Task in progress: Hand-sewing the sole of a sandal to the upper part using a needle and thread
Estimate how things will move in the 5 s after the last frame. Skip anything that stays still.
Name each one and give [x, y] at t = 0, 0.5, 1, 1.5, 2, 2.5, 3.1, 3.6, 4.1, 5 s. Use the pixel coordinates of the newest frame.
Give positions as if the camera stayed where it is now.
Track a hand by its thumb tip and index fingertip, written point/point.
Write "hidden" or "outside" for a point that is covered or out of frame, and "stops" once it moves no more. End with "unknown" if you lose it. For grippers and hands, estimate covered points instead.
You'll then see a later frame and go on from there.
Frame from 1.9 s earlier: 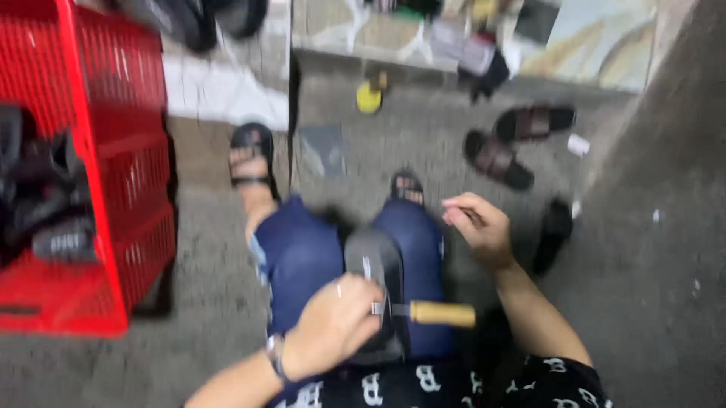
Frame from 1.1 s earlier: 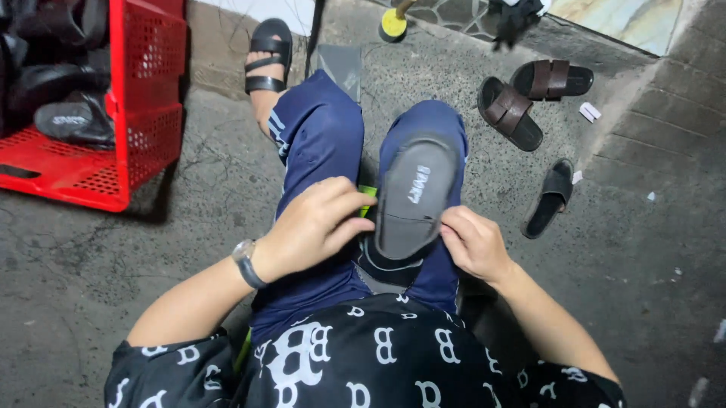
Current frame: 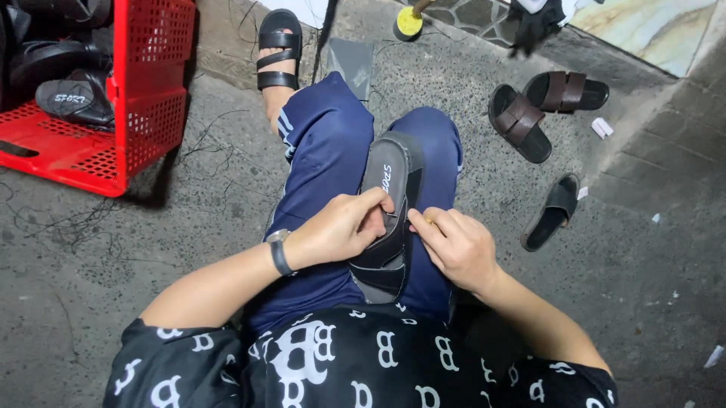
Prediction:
black and grey SPORT sandal: [387, 218] [405, 208] [391, 205] [387, 207] [401, 205] [398, 210] [398, 210] [398, 210] [403, 203] [406, 197]
wooden-handled sewing awl: [429, 224] [441, 263] [463, 233] [466, 225] [480, 249] [466, 233] [448, 212] [439, 214] [444, 212] [437, 216]
thin sewing thread: hidden hidden [422, 222] [423, 220] [422, 222] [450, 196] [431, 217] [414, 212] [413, 209] [412, 203]
left hand: [382, 231]/[388, 212] [370, 205]/[396, 186] [377, 236]/[398, 222] [372, 234]/[396, 223] [355, 222]/[380, 205] [366, 154]/[364, 148] [395, 204]/[411, 215] [360, 133]/[367, 159] [401, 209]/[405, 181] [384, 195]/[390, 166]
right hand: [418, 232]/[410, 211] [431, 258]/[426, 270] [439, 231]/[435, 223] [430, 240]/[441, 201] [453, 257]/[452, 252] [642, 172]/[625, 172] [443, 194]/[424, 173] [434, 207]/[416, 188] [442, 218]/[415, 197] [433, 218]/[431, 206]

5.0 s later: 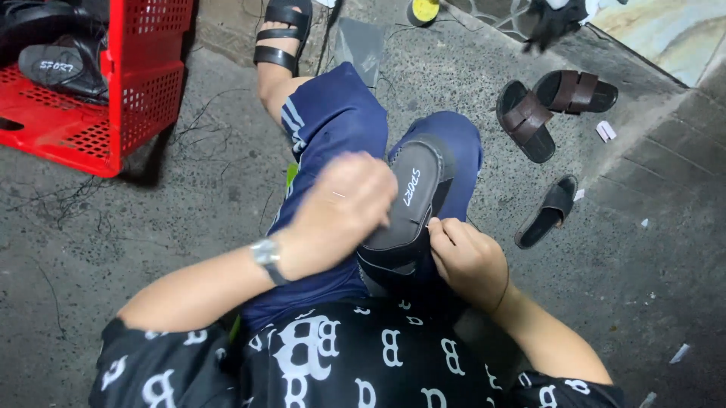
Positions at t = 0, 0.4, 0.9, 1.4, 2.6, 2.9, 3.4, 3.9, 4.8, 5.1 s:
black and grey SPORT sandal: [408, 210] [406, 215] [408, 217] [409, 213] [405, 213] [405, 216] [410, 210] [405, 210] [422, 196] [424, 198]
wooden-handled sewing awl: [438, 230] [432, 227] [451, 231] [466, 258] [460, 225] [447, 225] [445, 224] [441, 217] [469, 218] [457, 219]
left hand: [389, 212]/[398, 184] [408, 217]/[413, 212] [390, 235]/[400, 207] [381, 220]/[411, 200] [388, 182]/[395, 161] [409, 227]/[410, 201] [431, 243]/[433, 196] [408, 209]/[415, 204] [430, 240]/[435, 191] [437, 241]/[442, 188]
right hand: [434, 232]/[432, 220] [429, 231]/[421, 215] [438, 229]/[425, 215] [436, 245]/[447, 263] [446, 226]/[427, 205] [451, 226]/[421, 206] [439, 224]/[429, 214] [441, 221]/[435, 206] [474, 225]/[451, 205] [456, 224]/[445, 203]

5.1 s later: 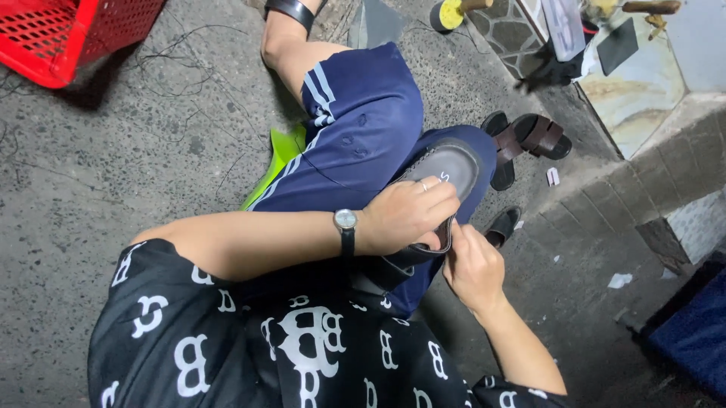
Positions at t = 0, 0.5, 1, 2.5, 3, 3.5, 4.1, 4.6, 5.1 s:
black and grey SPORT sandal: [429, 206] [410, 212] [415, 214] [409, 218] [419, 217] [418, 216] [407, 216] stops
wooden-handled sewing awl: [456, 235] [442, 235] [434, 231] [446, 275] [434, 249] [463, 251] [481, 303] [441, 241] [454, 232]
thin sewing thread: hidden hidden hidden [414, 244] [422, 232] [432, 224] [438, 251] [427, 229] hidden
left hand: [429, 250]/[455, 203] [369, 98]/[374, 65] [420, 222]/[427, 225] [396, 214]/[423, 207] [435, 258]/[462, 207] [420, 213]/[441, 193] [395, 205]/[409, 201] [406, 211]/[398, 202] [417, 153]/[408, 139]
right hand: [452, 239]/[449, 217] [441, 244]/[439, 226] [423, 232]/[430, 213] [450, 273]/[438, 273] [428, 255]/[433, 259] [442, 246]/[452, 220] [482, 282]/[494, 295] [424, 237]/[436, 203] [435, 234]/[432, 200]

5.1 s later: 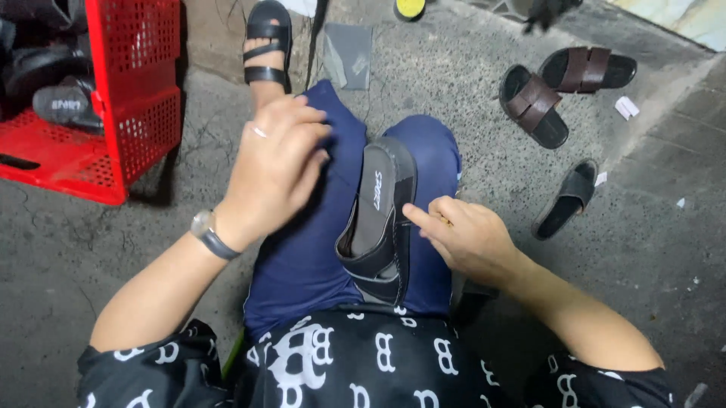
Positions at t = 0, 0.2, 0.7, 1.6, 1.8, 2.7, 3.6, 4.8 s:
wooden-handled sewing awl: [438, 221] [439, 222] [416, 226] [433, 234] [434, 231] [441, 216] [414, 223] [442, 244]
left hand: [345, 165]/[335, 155] [383, 236]/[393, 186] [396, 238]/[382, 208] [352, 238]/[384, 205] [293, 195]/[318, 162] [373, 199]/[380, 173] [397, 242]/[407, 188] [362, 213]/[396, 193]
right hand: [420, 229]/[400, 198] [432, 222]/[401, 206] [420, 223]/[402, 211] [425, 235]/[422, 224] [599, 258]/[578, 263] [434, 217]/[407, 202] [413, 224]/[403, 211] [420, 241]/[416, 245]

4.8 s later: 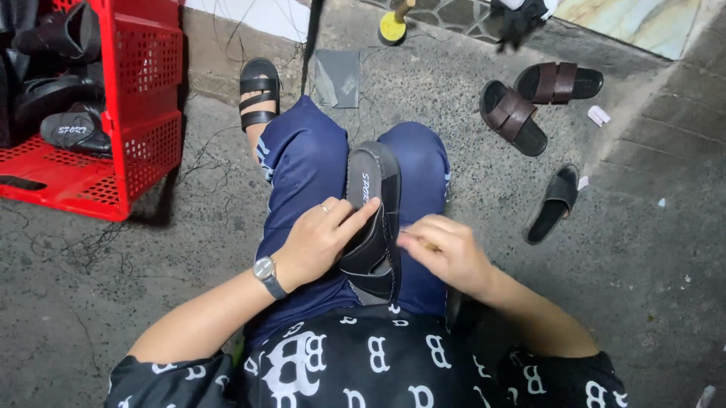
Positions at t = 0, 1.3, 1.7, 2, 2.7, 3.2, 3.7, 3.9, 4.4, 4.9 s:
wooden-handled sewing awl: [425, 243] [419, 222] [401, 221] [397, 222] [417, 266] [425, 222] [654, 229] [589, 226] [421, 220] [398, 220]
thin sewing thread: hidden hidden hidden hidden hidden [388, 221] [411, 213] hidden hidden hidden
left hand: [348, 216]/[379, 195] [328, 182]/[334, 153] [383, 233]/[381, 184] [360, 236]/[358, 234] [341, 227]/[371, 205] [344, 225]/[371, 207] [238, 151]/[238, 134] [355, 216]/[345, 218] [343, 187]/[342, 174] [374, 231]/[377, 190]
right hand: [405, 241]/[402, 245] [408, 220]/[378, 206] [404, 222]/[382, 206] [399, 223]/[383, 209] [401, 257]/[393, 260] [402, 222]/[398, 215] [644, 225]/[641, 224] [413, 219]/[411, 199] [410, 224]/[384, 206] [398, 218]/[380, 206]

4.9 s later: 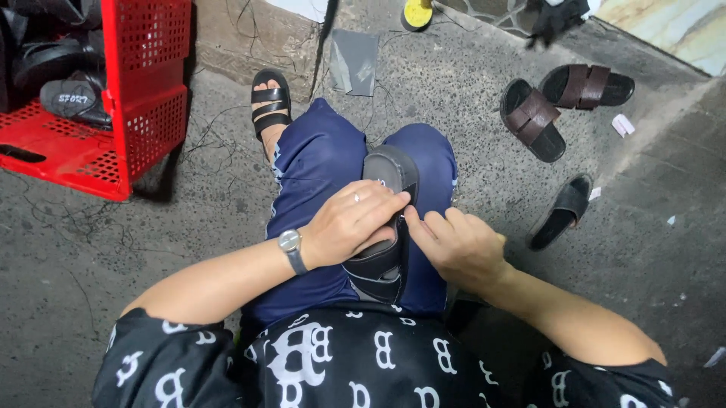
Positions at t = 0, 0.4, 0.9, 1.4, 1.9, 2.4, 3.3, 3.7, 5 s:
black and grey SPORT sandal: [383, 224] [389, 220] [394, 222] [391, 217] [386, 224] [392, 222] [396, 218] [405, 207] [387, 224]
wooden-handled sewing awl: [422, 223] [422, 220] [429, 221] [437, 220] [417, 220] [423, 220] [462, 236] [474, 229] [437, 223]
left hand: [400, 233]/[407, 191] [385, 233]/[376, 224] [383, 237]/[391, 205] [394, 224]/[401, 184] [404, 230]/[396, 186] [383, 214]/[387, 200] [417, 233]/[416, 194] [428, 229]/[431, 181] [382, 229]/[376, 239]
right hand: [423, 222]/[405, 207] [420, 222]/[413, 210] [435, 228]/[415, 205] [447, 220]/[413, 208] [425, 221]/[402, 204] [417, 224]/[411, 205] [428, 251]/[437, 225] [449, 221]/[447, 221] [425, 213]/[419, 200]

